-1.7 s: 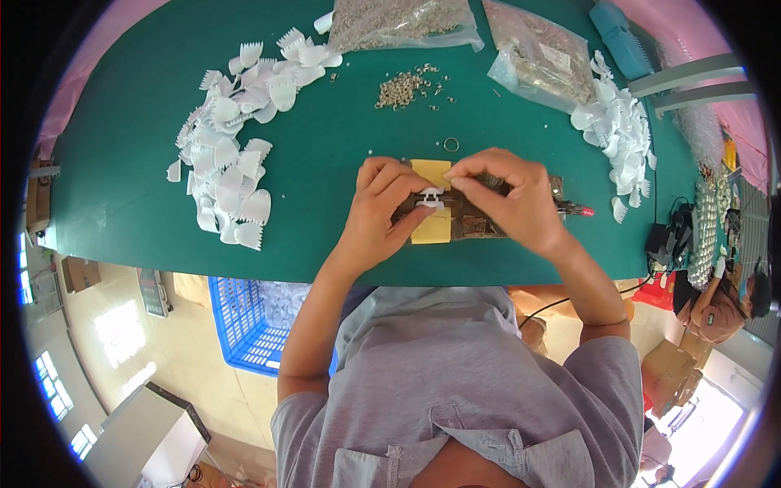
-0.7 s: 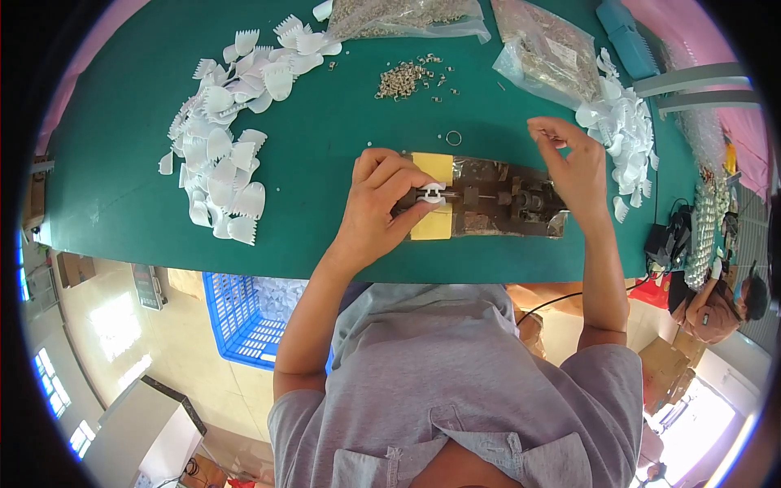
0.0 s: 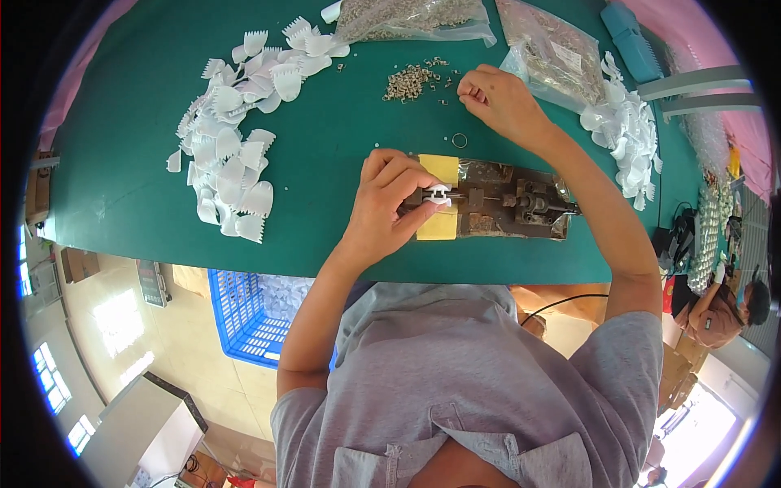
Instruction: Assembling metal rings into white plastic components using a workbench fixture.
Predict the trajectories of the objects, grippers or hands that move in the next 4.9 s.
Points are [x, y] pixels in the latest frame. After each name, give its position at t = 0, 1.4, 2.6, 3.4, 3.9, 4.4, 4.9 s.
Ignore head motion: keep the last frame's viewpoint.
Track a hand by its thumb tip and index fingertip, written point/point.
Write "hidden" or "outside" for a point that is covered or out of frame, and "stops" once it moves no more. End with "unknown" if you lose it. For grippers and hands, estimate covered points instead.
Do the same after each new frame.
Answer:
red-tipped fixture lever: [575, 210] [575, 210] [617, 216] [589, 212] stops
white plastic clip half: hidden hidden hidden hidden [325, 115] [443, 241] [438, 211]
bunch of white plastic clip halves: hidden hidden hidden hidden [597, 129] [527, 123] [510, 125]
small metal ring spring: [461, 95] [439, 190] [437, 193] hidden hidden hidden hidden
left hand: [436, 205]/[432, 187] [435, 205]/[433, 185] [439, 201]/[434, 189] [278, 116]/[287, 89] [300, 125]/[301, 108] [423, 253]/[429, 240] [413, 222]/[424, 206]
right hand: [466, 100]/[467, 94] [449, 195]/[451, 191] [654, 188]/[635, 183] [611, 179]/[600, 177] [592, 145]/[609, 115] [549, 127]/[552, 107] [515, 145]/[500, 117]

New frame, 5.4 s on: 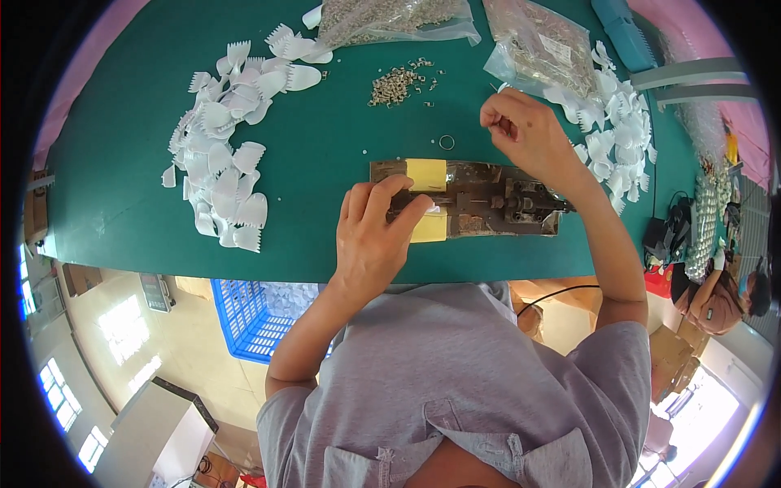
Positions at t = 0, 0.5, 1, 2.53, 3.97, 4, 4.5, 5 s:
white plastic clip half: hidden [530, 147] [419, 190] [430, 193] [425, 192] [425, 192] [421, 192] [426, 163]
bunch of white plastic clip halves: [504, 107] [522, 110] stops
left hand: [405, 220]/[423, 201] [405, 211]/[417, 201] [416, 213]/[411, 158] [423, 213]/[421, 191] [429, 212]/[424, 191] [429, 212]/[423, 191] [430, 208]/[409, 188] [428, 202]/[411, 167]
right hand: [493, 133]/[493, 122] [529, 154]/[540, 161] [428, 198]/[434, 190] [446, 154]/[441, 147] [429, 200]/[434, 180] [429, 199]/[434, 180] [437, 192]/[438, 187] [450, 158]/[453, 154]

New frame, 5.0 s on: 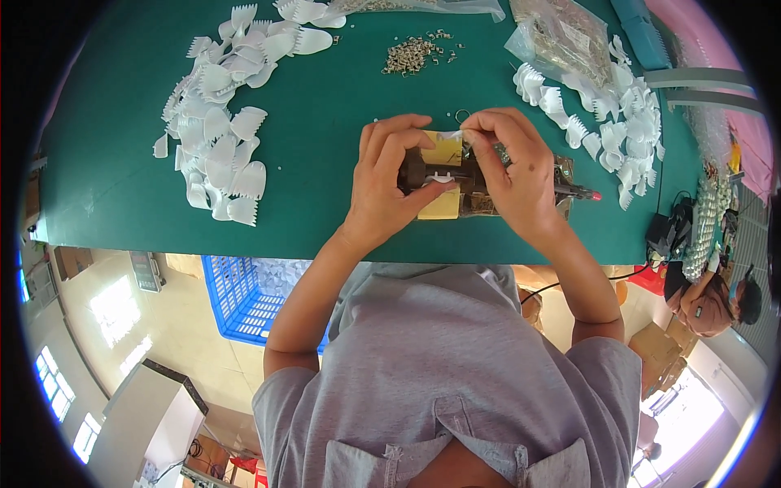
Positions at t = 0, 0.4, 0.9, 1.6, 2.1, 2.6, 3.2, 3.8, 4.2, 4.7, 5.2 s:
white plastic clip half: [444, 137] [432, 162] [436, 165] [443, 170] [444, 169] [442, 170] [443, 170] [444, 170] [442, 169] stops
small metal ring spring: hidden hidden hidden hidden [465, 145] [443, 171] [445, 172] [446, 173] [443, 172] stops
left hand: [442, 179]/[428, 140] [442, 187]/[430, 140] [445, 185]/[433, 140] [444, 190]/[441, 165] [445, 190]/[440, 165] [444, 188]/[435, 165] stops
right hand: [470, 133]/[475, 130] [451, 168]/[454, 163] [452, 168]/[452, 160] [479, 146]/[478, 140] [475, 149]/[475, 146] [459, 172]/[457, 165] [448, 178]/[444, 170] [461, 178]/[458, 169] [457, 175]/[457, 165] [452, 181]/[455, 177] [447, 166]/[457, 159]

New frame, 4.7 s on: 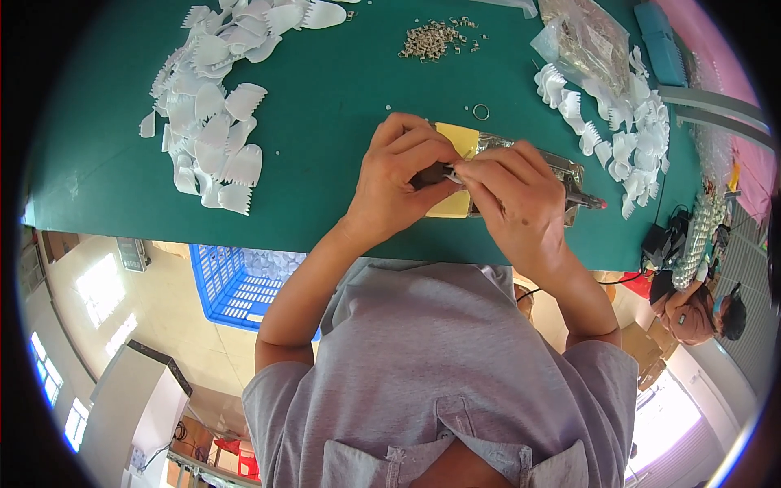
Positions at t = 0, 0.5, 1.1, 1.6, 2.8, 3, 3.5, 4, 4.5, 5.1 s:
red-tipped fixture lever: [597, 203] [597, 203] hidden hidden [595, 201] [620, 216] [598, 203] stops
white plastic clip half: hidden hidden hidden hidden [242, 165] [242, 165] [242, 165] [249, 164] [239, 159] [466, 189]
small metal ring spring: [455, 169] [451, 168] [444, 168] [449, 171] [452, 170] [454, 170] [446, 182] hidden hidden hidden
left hand: [451, 184]/[451, 161] [453, 182]/[446, 159] [444, 177]/[444, 159] [450, 183]/[448, 162] [452, 179]/[453, 163] [453, 179]/[456, 162] [448, 195]/[447, 172] [260, 171]/[248, 151] [237, 162]/[237, 135] [444, 204]/[469, 193]
right hand: [467, 179]/[471, 176] [462, 162]/[472, 156] [543, 162]/[545, 148] [470, 149]/[470, 141] [609, 191]/[597, 197] [683, 236]/[657, 238] [637, 188]/[626, 189] [635, 186]/[623, 186] [559, 111]/[565, 86] [574, 98]/[570, 86]

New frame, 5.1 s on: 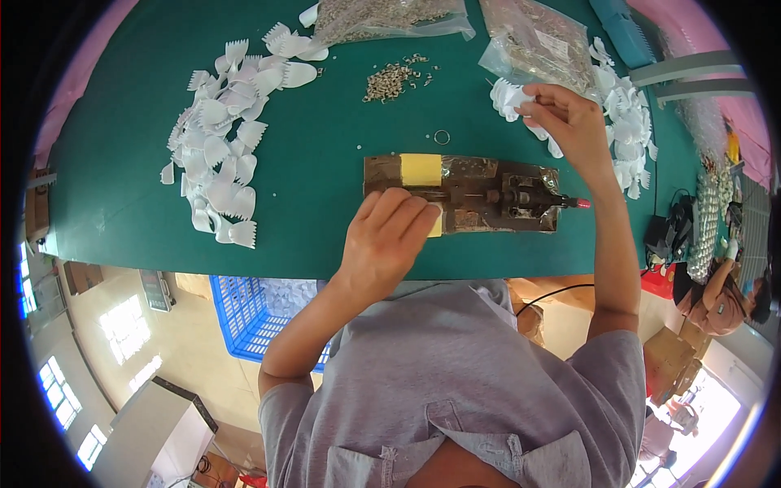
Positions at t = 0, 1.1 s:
white plastic clip half: [436, 209] [416, 201]
white plastic clip half: [525, 104] [421, 187]
left hand: [417, 225]/[435, 211] [397, 209]/[413, 163]
right hand: [529, 103]/[525, 94] [435, 211]/[431, 204]

